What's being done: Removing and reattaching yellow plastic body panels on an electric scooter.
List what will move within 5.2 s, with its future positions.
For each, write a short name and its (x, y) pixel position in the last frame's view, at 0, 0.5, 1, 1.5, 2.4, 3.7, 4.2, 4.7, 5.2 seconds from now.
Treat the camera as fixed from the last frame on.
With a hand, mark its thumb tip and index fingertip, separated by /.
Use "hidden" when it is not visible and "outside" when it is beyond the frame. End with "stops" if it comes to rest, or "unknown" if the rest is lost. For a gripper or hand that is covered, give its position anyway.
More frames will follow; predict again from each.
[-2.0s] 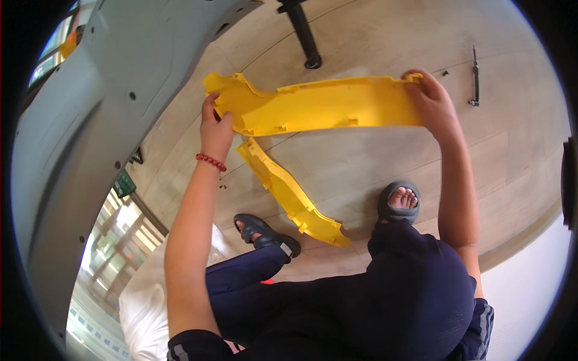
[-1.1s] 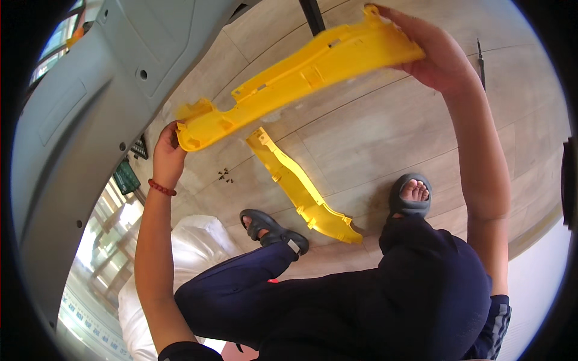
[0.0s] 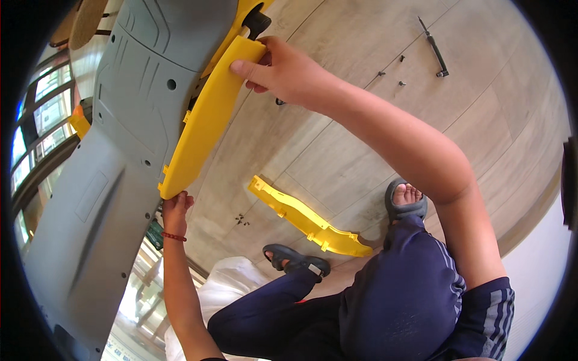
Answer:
long yellow plastic body panel: (203, 126) (198, 147) (194, 158) (196, 150) (200, 149) (204, 117) (197, 120) (191, 132) (193, 133)
left hand: (183, 193)/(183, 189) (179, 202)/(177, 197) (180, 214)/(179, 207) (185, 211)/(184, 205) (184, 200)/(180, 194) (176, 164)/(169, 160) (165, 166)/(169, 151) (161, 176)/(155, 163) (158, 175)/(157, 175)
right hand: (233, 69)/(255, 56) (227, 95)/(240, 69) (213, 117)/(226, 82) (211, 103)/(220, 86) (220, 91)/(219, 87) (253, 54)/(248, 59) (255, 45)/(247, 50) (247, 57)/(241, 64) (243, 57)/(239, 70)

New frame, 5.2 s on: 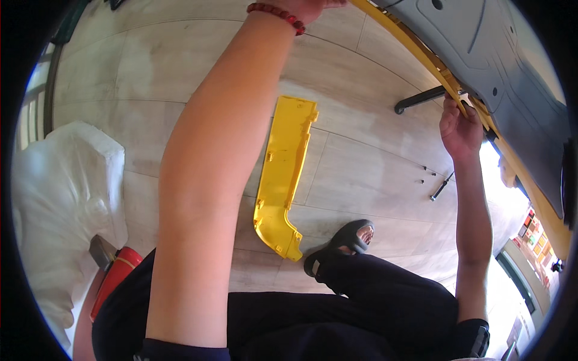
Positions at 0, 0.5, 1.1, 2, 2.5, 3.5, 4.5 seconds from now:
long yellow plastic body panel: (411, 43) (408, 38) (400, 34) (396, 41) (400, 37) (398, 35) (401, 53)

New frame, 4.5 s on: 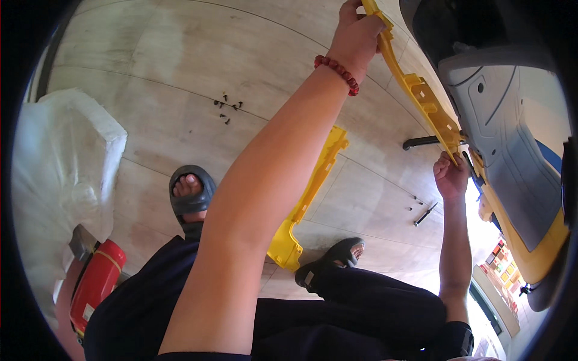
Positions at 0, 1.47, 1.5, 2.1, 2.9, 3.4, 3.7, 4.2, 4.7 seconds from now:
long yellow plastic body panel: (428, 105) (346, 125) (343, 126) (327, 129) (357, 137) (349, 131) (357, 130) stops
left hand: (379, 20)/(370, 3) (287, 24)/(299, 24) (285, 24)/(298, 25) (320, 40)/(323, 37) (453, 143)/(476, 140) (449, 107)/(484, 112) (447, 104)/(484, 109) (446, 92)/(485, 106) (452, 95)/(490, 112)
right hand: (456, 155)/(450, 147) (438, 191)/(428, 171) (438, 193)/(429, 171) (422, 181)/(412, 180) (408, 177)/(400, 172) (401, 174)/(394, 169) (406, 184)/(404, 176) (348, 251)/(342, 253) (335, 250)/(338, 248)

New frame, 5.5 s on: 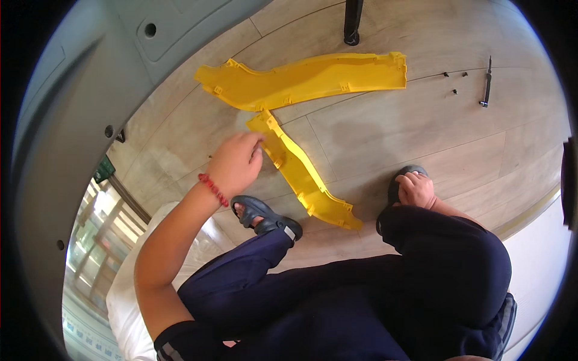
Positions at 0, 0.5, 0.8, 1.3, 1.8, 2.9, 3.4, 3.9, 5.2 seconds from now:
left hand: (256, 155)/(262, 146) (263, 198)/(263, 194) (268, 196)/(266, 191) (236, 270)/(229, 262) (227, 244)/(220, 238) (88, 184)/(100, 181) (88, 187)/(104, 190) (81, 210)/(100, 208) (76, 229)/(84, 217)
right hand: (402, 187)/(400, 180) (402, 186)/(400, 180) (403, 185)/(400, 180) (403, 182)/(401, 178) (402, 181)/(400, 176) (400, 175)/(398, 172) (401, 173)/(399, 169) (401, 174)/(399, 168) (402, 178)/(400, 172)

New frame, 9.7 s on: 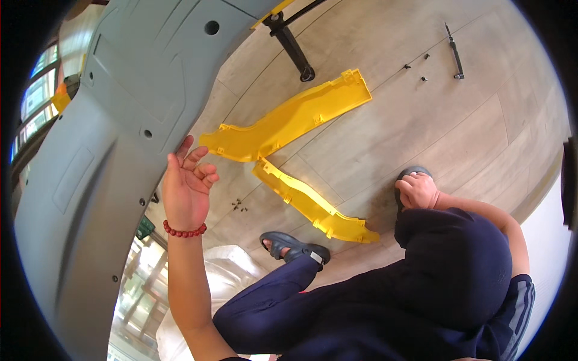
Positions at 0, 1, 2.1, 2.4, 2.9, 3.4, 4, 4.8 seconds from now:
long yellow plastic body panel: (287, 122) (283, 123) (233, 133) (222, 134) (257, 127) (195, 137) (183, 129) (178, 125)
left hand: (171, 155)/(193, 141) (223, 159)/(220, 159) (191, 186)/(194, 181) (183, 191)/(186, 184) (202, 187)/(198, 167) (162, 186)/(168, 184) (158, 181)/(167, 181) (154, 187)/(167, 178)
right hand: (403, 193)/(401, 187) (361, 91)/(357, 68) (334, 86)/(302, 72) (323, 97)/(289, 63) (354, 85)/(322, 52) (250, 78)/(250, 66) (226, 77)/(231, 62) (227, 63)/(232, 52)

